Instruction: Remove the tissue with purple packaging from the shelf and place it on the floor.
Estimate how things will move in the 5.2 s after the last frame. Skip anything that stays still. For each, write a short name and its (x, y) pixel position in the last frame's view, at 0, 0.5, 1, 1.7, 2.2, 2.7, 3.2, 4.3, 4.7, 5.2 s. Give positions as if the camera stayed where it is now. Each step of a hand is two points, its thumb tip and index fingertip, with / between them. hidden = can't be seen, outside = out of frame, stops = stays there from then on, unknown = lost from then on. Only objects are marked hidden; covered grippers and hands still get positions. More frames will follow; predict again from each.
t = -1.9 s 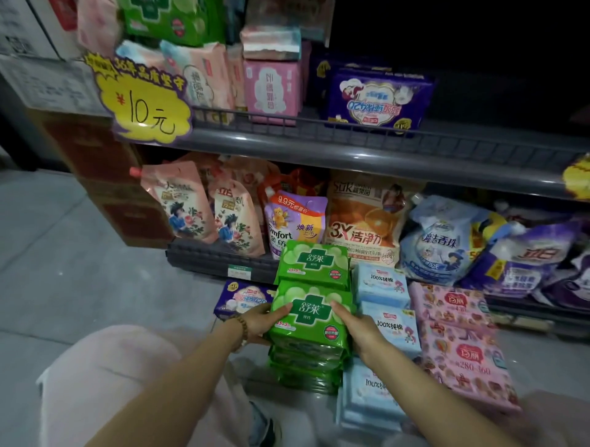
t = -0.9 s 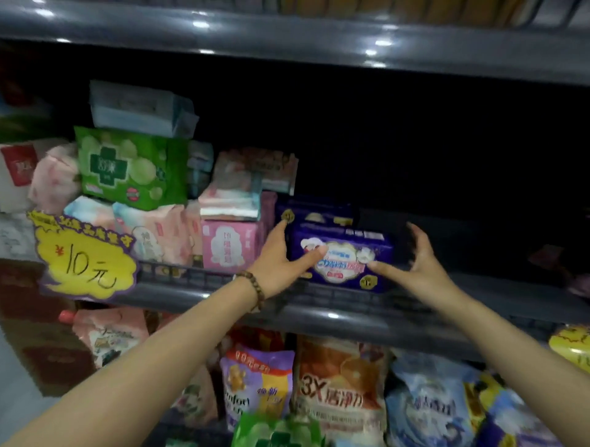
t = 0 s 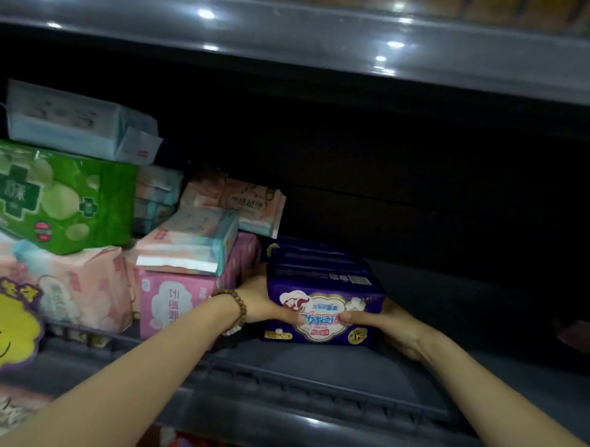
bunch of purple tissue packs: (323, 309) (387, 260) outside outside outside outside outside stops
purple tissue pack: (304, 249) (304, 249) (304, 249) (304, 249) (304, 249) (304, 249) (304, 249) (304, 268) (340, 274) outside
left hand: (308, 328)/(299, 286) (372, 247)/(319, 207) outside/(5, 382) outside outside outside outside (253, 297)/(234, 251) (250, 293)/(234, 257) outside/(90, 366)
right hand: (337, 325)/(338, 293) (425, 257)/(401, 236) outside/(77, 423) outside outside outside outside (309, 269)/(330, 261) (362, 254)/(384, 251) outside/(208, 443)

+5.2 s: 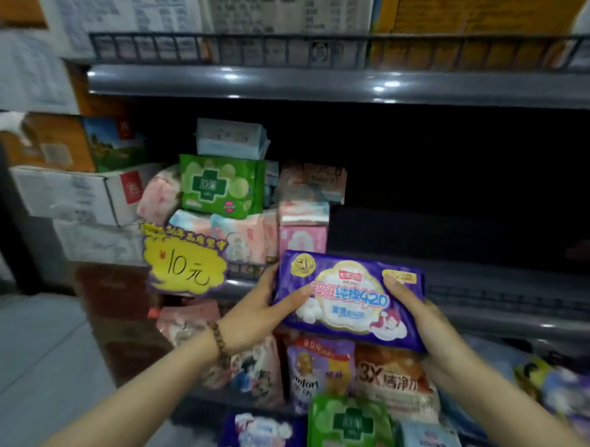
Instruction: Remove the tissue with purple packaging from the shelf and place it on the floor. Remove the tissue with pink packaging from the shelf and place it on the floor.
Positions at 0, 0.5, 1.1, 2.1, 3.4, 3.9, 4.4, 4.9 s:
purple tissue pack: (348, 299) (239, 424) (261, 432) hidden (260, 433) stops
pink and blue tissue pack: (303, 208) (303, 208) (303, 208) (305, 206) (214, 309) outside outside outside
left hand: (311, 287)/(300, 265) (210, 414)/(208, 416) (241, 417)/(229, 415) (295, 197)/(291, 197) (196, 294)/(196, 306) (121, 442)/outside outside outside
right hand: (379, 288)/(365, 292) (260, 417)/(263, 419) outside/(275, 416) (317, 195)/(325, 207) (235, 311)/(234, 308) outside outside outside

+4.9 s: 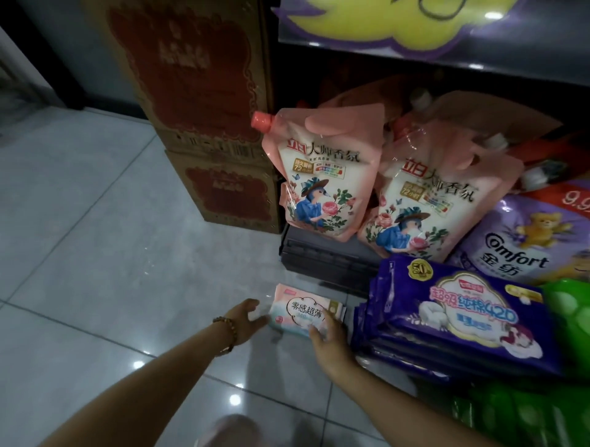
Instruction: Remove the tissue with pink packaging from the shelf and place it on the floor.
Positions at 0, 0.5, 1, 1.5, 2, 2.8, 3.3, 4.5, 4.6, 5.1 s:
left hand: (268, 317)/(257, 301) (296, 210)/(280, 175) unknown
right hand: (309, 323)/(321, 304) (368, 218)/(358, 153) unknown

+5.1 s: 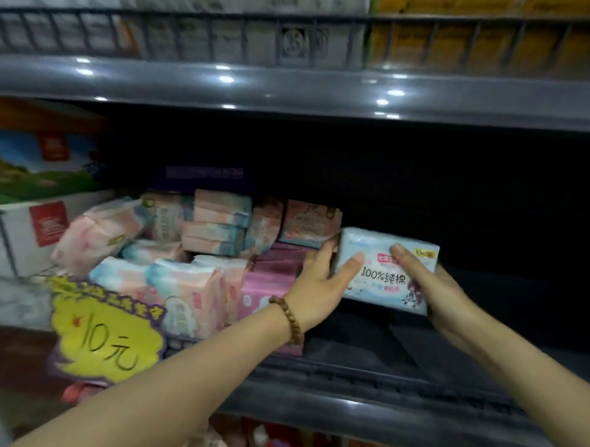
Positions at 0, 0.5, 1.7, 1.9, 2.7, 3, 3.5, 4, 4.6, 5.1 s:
light blue tissue pack: (387, 271) (273, 340) outside outside hidden hidden hidden hidden hidden hidden
bunch of pink tissue packs: (270, 293) (270, 293) (270, 293) (270, 293) (270, 293) (270, 293) (270, 293) (277, 307) (313, 302) (346, 301)
left hand: (361, 255)/(353, 240) (265, 322)/(264, 303) outside outside outside outside/(274, 405) (204, 321)/(209, 257) (276, 295)/(255, 267) (289, 246)/(273, 260) (337, 281)/(309, 269)
right hand: (394, 252)/(380, 254) (291, 309)/(275, 318) outside outside outside outside (265, 309)/(301, 254) (278, 313)/(301, 281) (312, 298)/(311, 287) (339, 274)/(341, 256)

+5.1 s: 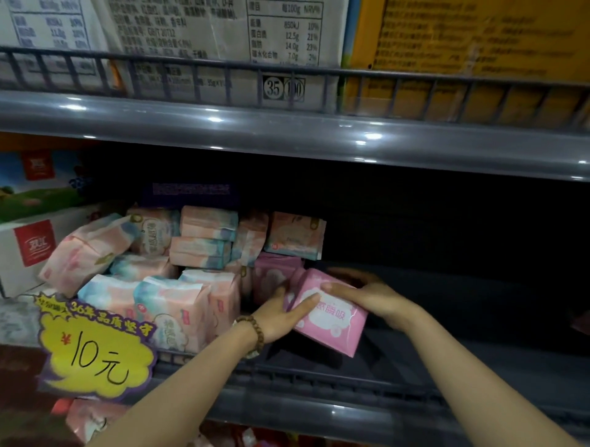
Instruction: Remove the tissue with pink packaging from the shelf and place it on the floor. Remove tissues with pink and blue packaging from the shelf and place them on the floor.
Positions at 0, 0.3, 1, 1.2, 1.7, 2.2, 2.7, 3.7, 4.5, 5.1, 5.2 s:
bunch of pink tissue packs: (329, 312) (330, 327) (335, 322) (340, 320) (157, 371) outside outside outside stops
bunch of pink and blue tissue packs: (177, 314) (177, 314) (177, 314) (177, 314) (177, 314) (177, 314) (177, 314) (177, 314) (177, 314) (238, 314) (251, 312)
left hand: (320, 294)/(295, 280) (334, 313)/(302, 298) (341, 340)/(321, 295) (341, 319)/(308, 282) (119, 338)/(172, 303) outside outside outside (154, 305)/(145, 272) (220, 293)/(226, 270) (227, 291)/(220, 266)
right hand: (322, 288)/(325, 268) (340, 321)/(344, 300) (337, 336)/(348, 284) (342, 321)/(350, 285) (138, 385)/(182, 314) outside outside outside (183, 325)/(240, 277) (222, 318)/(245, 292) (236, 310)/(262, 285)

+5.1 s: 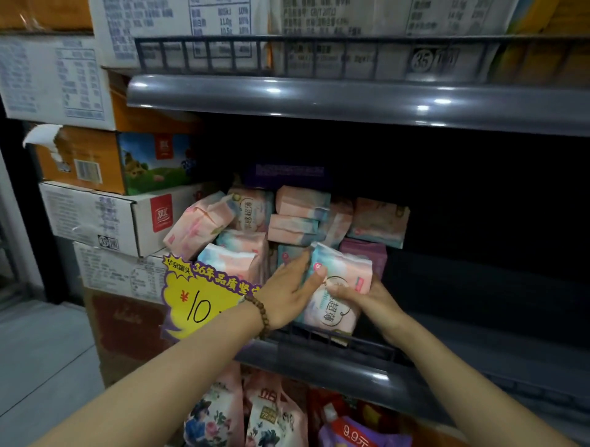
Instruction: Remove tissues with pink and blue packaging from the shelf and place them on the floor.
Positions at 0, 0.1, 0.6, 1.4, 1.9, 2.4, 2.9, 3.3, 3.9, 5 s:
bunch of pink and blue tissue packs: (337, 289) (352, 288) (392, 321) (123, 419) outside outside outside outside hidden hidden
pink and blue tissue packs: (229, 263) (229, 263) (229, 263) (229, 263) (229, 263) (229, 263) (229, 263) (229, 263) (229, 263) (267, 269)
pale pink tissue pack: (200, 225) (200, 225) (200, 225) (200, 225) (200, 225) (200, 225) (200, 225) (200, 225) (200, 225) (240, 242)
left hand: (332, 264)/(325, 247) (336, 264)/(319, 243) (389, 305)/(331, 261) (117, 420)/(122, 395) outside outside outside outside/(128, 434) (219, 264)/(190, 227) (245, 275)/(225, 231)
right hand: (323, 291)/(335, 271) (341, 283)/(353, 266) (390, 288)/(370, 281) (130, 437)/(132, 425) outside outside outside outside/(176, 438) (249, 291)/(270, 261) (274, 282)/(287, 249)

